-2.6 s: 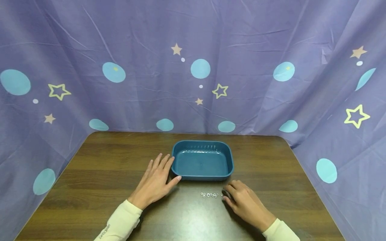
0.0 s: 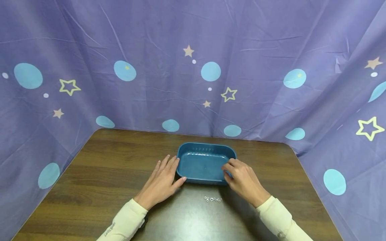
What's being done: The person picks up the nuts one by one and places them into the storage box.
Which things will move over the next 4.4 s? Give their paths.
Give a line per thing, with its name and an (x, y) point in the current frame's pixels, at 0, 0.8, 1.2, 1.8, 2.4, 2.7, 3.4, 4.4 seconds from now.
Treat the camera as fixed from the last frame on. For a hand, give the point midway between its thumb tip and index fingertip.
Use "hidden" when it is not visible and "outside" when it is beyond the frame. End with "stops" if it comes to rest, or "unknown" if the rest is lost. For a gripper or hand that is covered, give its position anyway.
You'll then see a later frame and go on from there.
left hand: (177, 168) (177, 168) (178, 168) (178, 168) (178, 168) (178, 168) (177, 167) (194, 186)
right hand: (219, 171) (217, 166) (215, 165) (210, 164) (210, 166) (212, 163) (226, 160) (230, 160)

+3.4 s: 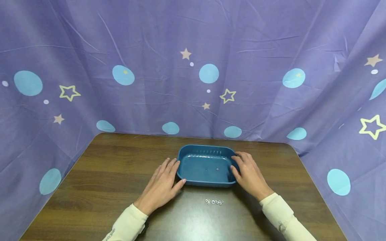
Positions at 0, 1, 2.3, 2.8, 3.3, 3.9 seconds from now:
left hand: (178, 170) (194, 189) (205, 207) (201, 204) stops

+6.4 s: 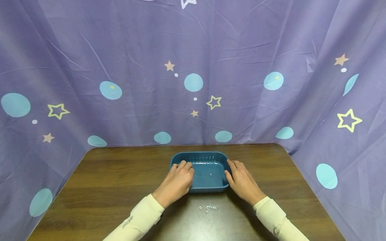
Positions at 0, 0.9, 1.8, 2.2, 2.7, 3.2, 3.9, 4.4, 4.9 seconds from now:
left hand: (184, 178) (184, 171) (186, 175) (186, 174) (188, 173) (187, 169) (178, 168) (176, 171) (175, 169)

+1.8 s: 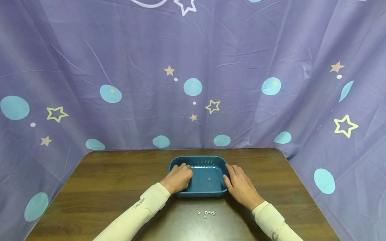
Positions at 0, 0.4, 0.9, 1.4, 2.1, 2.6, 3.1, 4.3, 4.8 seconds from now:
left hand: (184, 179) (184, 178) (186, 177) (186, 173) (177, 171) (174, 175) (173, 173) (169, 173) (169, 173)

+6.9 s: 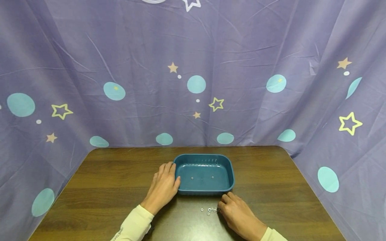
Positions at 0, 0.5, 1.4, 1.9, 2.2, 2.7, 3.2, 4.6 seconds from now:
right hand: (216, 210) (215, 212) (216, 211) (214, 202) (213, 195) (213, 187) (211, 181) (204, 175)

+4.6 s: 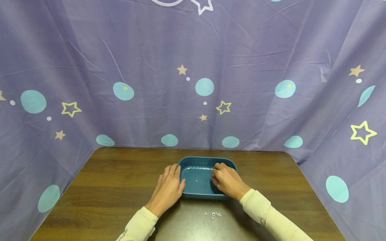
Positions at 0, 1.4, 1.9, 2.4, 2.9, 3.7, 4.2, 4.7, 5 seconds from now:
left hand: (178, 173) (178, 173) (178, 173) (178, 173) (178, 173) (178, 173) (183, 174) (196, 186) (200, 190)
right hand: (209, 178) (208, 182) (209, 179) (214, 175) (221, 174) (229, 176) stops

